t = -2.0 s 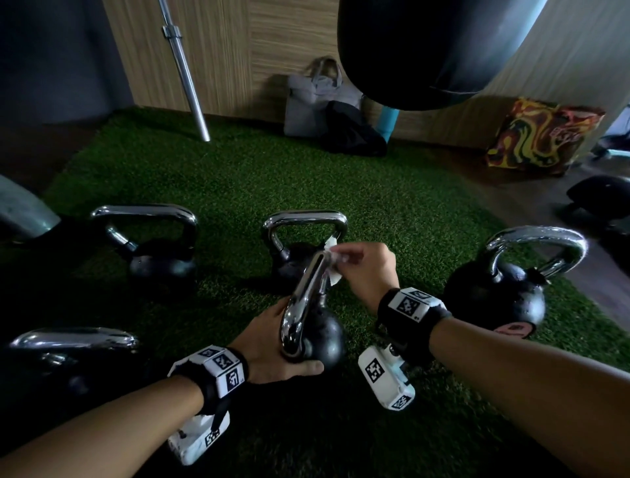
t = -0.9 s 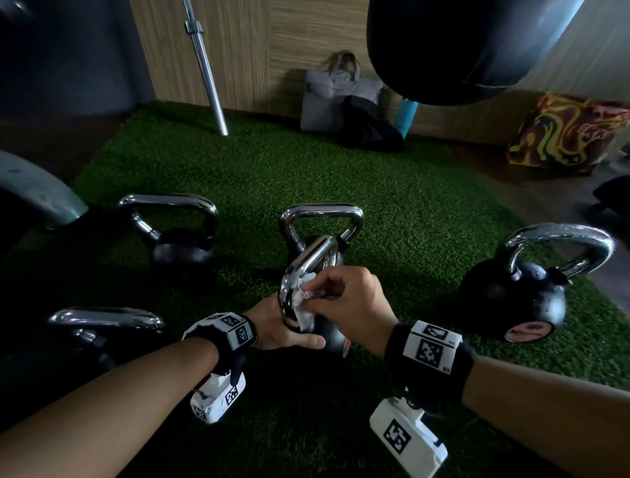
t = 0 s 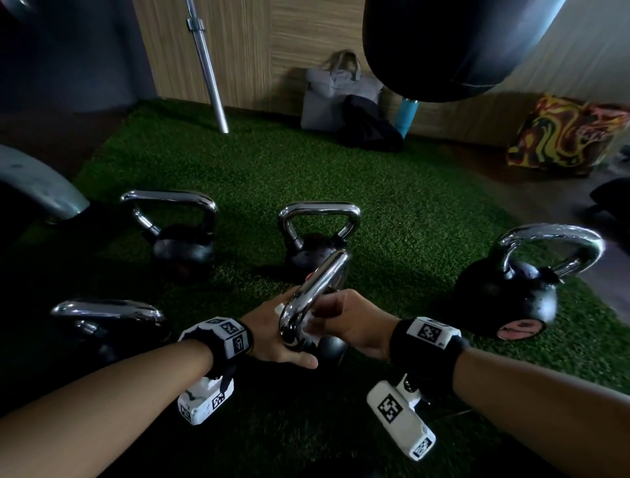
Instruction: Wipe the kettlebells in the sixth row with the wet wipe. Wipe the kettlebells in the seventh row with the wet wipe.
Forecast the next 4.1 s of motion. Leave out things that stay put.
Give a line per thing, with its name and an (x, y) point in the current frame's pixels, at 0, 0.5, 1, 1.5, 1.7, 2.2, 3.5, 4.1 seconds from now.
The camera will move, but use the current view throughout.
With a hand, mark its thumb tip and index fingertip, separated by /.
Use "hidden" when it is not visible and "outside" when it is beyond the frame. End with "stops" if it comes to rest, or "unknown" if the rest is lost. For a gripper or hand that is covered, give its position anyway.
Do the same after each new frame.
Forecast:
white wet wipe: (306, 321) (326, 299) (343, 279) (352, 270) (348, 273) (355, 286) (402, 299) (473, 436)
black kettlebell with chrome handle: (315, 317) (318, 319) (318, 319) (318, 317) (317, 317) (318, 314) (329, 324) (329, 324)
left hand: (317, 363)/(327, 317) (320, 361)/(330, 305) (318, 361)/(326, 299) (319, 362)/(322, 300) (317, 361)/(316, 294) (322, 332)/(313, 266) (299, 305)/(333, 256) outside
right hand: (304, 329)/(295, 318) (328, 294)/(327, 285) (333, 286)/(356, 266) (348, 266)/(368, 257) (351, 269)/(364, 264) (352, 279)/(357, 266) (397, 296)/(383, 262) (462, 442)/(443, 405)

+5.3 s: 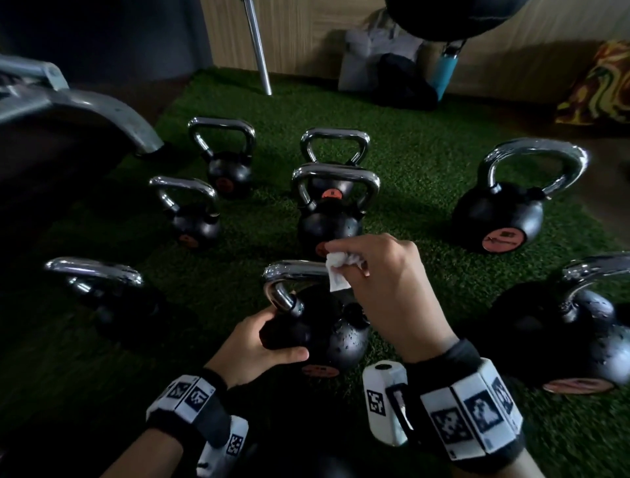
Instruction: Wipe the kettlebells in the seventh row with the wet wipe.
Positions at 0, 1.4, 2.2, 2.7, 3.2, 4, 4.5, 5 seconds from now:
white wet wipe: (341, 268) (413, 315) (342, 251) (334, 269) (307, 267) (267, 290) (325, 249) (328, 244)
black kettlebell with chrome handle: (319, 317) (325, 318) (324, 326) (328, 318) (331, 317) (327, 316) (329, 299) (325, 299)
left hand: (310, 354)/(301, 315) (287, 343)/(292, 311) (329, 238)/(344, 229) (329, 263)/(340, 254) (299, 276)/(304, 249) (275, 310)/(281, 306) (325, 256)/(325, 255) (326, 259)/(334, 255)
right hand: (347, 266)/(329, 245) (407, 316)/(415, 303) (336, 255)/(348, 235) (361, 325)/(368, 290) (346, 316)/(351, 296) (346, 322)/(349, 294) (344, 352)/(334, 319) (329, 297)/(338, 275)

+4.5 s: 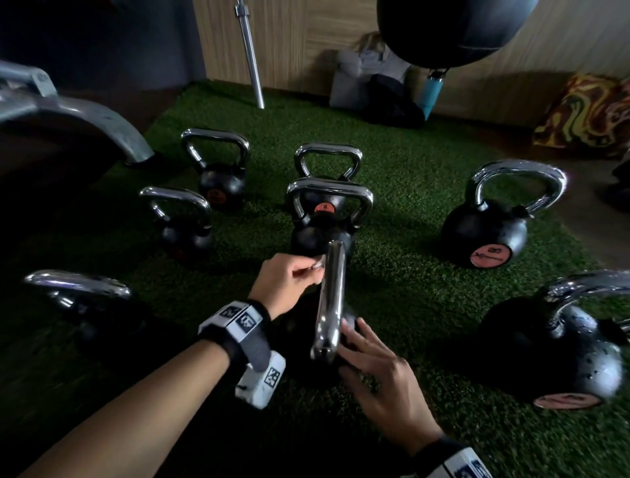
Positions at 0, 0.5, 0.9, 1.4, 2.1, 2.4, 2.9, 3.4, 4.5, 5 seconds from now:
white wet wipe: (320, 263) (324, 259) (327, 255) (332, 249) (301, 347) (300, 358) (293, 305) (325, 260) (347, 252) (338, 249)
left hand: (320, 270)/(320, 270) (321, 274)/(329, 270) (328, 256)/(334, 245) (327, 254)/(329, 248) (301, 353)/(304, 338) (302, 367)/(308, 347) (287, 315)/(291, 293) (290, 276)/(307, 254) (333, 376)/(327, 285) (316, 364)/(324, 299)
right hand: (340, 369)/(329, 336) (324, 312)/(332, 290) (325, 314)/(331, 291) (325, 315)/(330, 291) (326, 313)/(333, 292) (327, 314)/(334, 294) (357, 294)/(360, 284) (324, 286)/(333, 254) (346, 259)/(349, 242) (353, 259)/(339, 242)

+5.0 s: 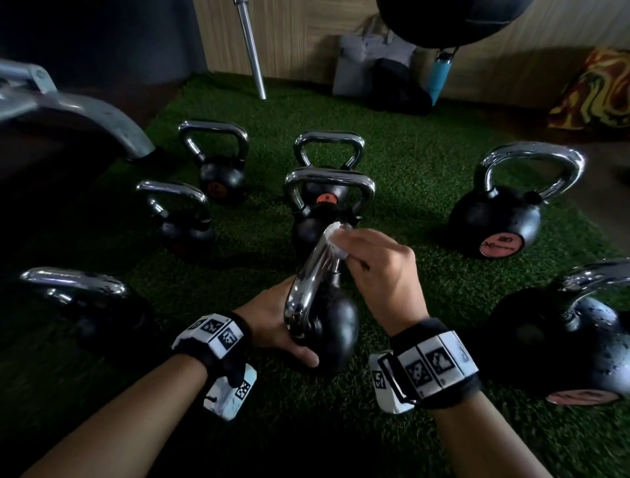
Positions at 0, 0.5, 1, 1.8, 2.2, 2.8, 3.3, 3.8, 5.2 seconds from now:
white wet wipe: (336, 240) (312, 258) (310, 295) (310, 329) (319, 310) (336, 275) (347, 254) hidden hidden
left hand: (315, 360)/(324, 292) (316, 346)/(321, 305) (316, 343)/(328, 303) (313, 373)/(336, 301) (314, 376)/(342, 297) (311, 376)/(333, 289) (310, 375)/(332, 282) (318, 373)/(330, 278) (280, 282)/(308, 248)
right hand: (352, 251)/(337, 233) (323, 270)/(314, 252) (303, 307)/(311, 289) (306, 333)/(297, 324) (316, 314)/(300, 301) (320, 284)/(338, 272) (341, 259)/(355, 256) (332, 268)/(343, 278) (370, 307)/(371, 272)

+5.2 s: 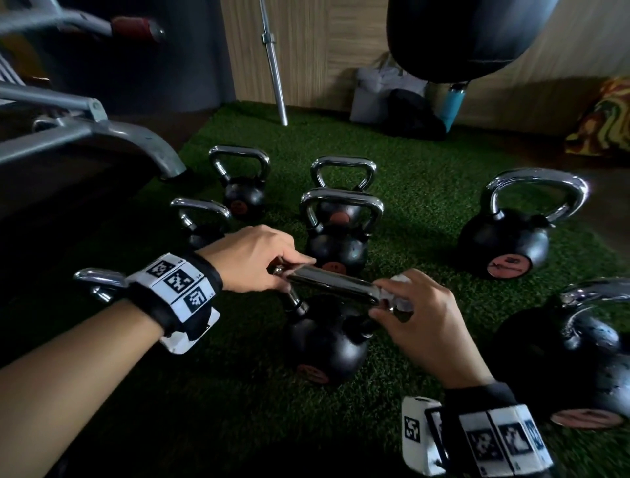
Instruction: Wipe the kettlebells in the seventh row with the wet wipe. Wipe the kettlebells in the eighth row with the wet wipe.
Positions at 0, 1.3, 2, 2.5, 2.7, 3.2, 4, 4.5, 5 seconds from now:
black kettlebell with chrome handle: (330, 321) (319, 336) stops
left hand: (292, 289)/(318, 260) (215, 358)/(240, 341) outside outside outside outside outside outside outside
right hand: (373, 315)/(374, 283) (355, 388)/(367, 346) outside outside outside outside outside outside outside

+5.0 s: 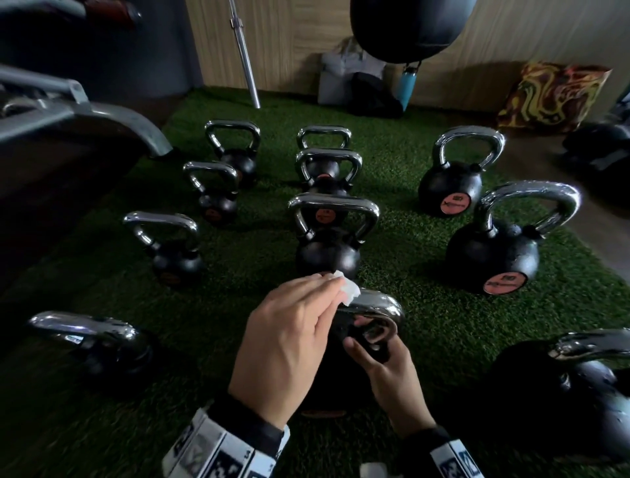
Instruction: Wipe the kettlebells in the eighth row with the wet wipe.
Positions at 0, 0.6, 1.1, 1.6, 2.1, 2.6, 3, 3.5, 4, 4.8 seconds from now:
white wet wipe: (345, 289) (259, 315) (268, 337) (313, 280) (316, 286) (319, 256) (322, 277) (317, 375) (314, 384) (317, 302)
black kettlebell with chrome handle: (333, 350) (329, 348) (328, 347) (334, 335) (329, 332) (328, 334) (329, 333) (330, 332) (329, 333) (330, 341)
left hand: (342, 295)/(355, 282) (252, 314)/(253, 300) (276, 344)/(267, 324) (314, 282)/(307, 273) (317, 286)/(315, 279) (319, 262)/(318, 252) (316, 290)/(319, 274) (318, 382)/(325, 360) (322, 389)/(327, 369) (297, 303)/(316, 301)
right hand: (348, 343)/(353, 329) (347, 340)/(354, 321) (347, 341)/(354, 326) (360, 405)/(349, 361) (337, 324)/(337, 301) (337, 325)/(338, 303) (338, 324)/(338, 302) (335, 326)/(337, 305) (339, 328)/(338, 305) (318, 333)/(325, 290)

